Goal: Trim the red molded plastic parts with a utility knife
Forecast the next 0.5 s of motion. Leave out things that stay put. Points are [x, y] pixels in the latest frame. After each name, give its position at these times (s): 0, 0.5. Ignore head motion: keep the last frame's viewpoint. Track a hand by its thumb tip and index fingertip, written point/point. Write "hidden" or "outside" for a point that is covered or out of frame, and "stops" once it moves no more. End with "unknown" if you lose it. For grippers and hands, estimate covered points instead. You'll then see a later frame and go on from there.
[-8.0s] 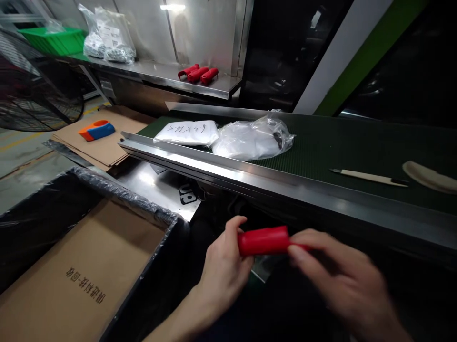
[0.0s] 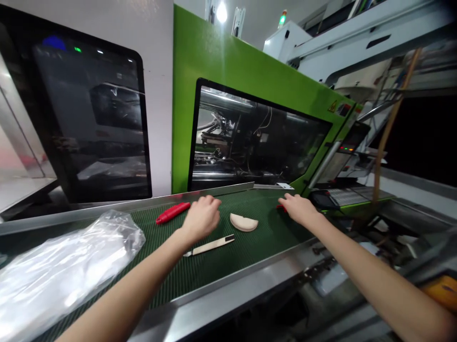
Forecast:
left hand: [218, 214]/[218, 206] [247, 215]/[244, 207]
right hand: [282, 211]/[282, 204] [308, 212]/[305, 202]

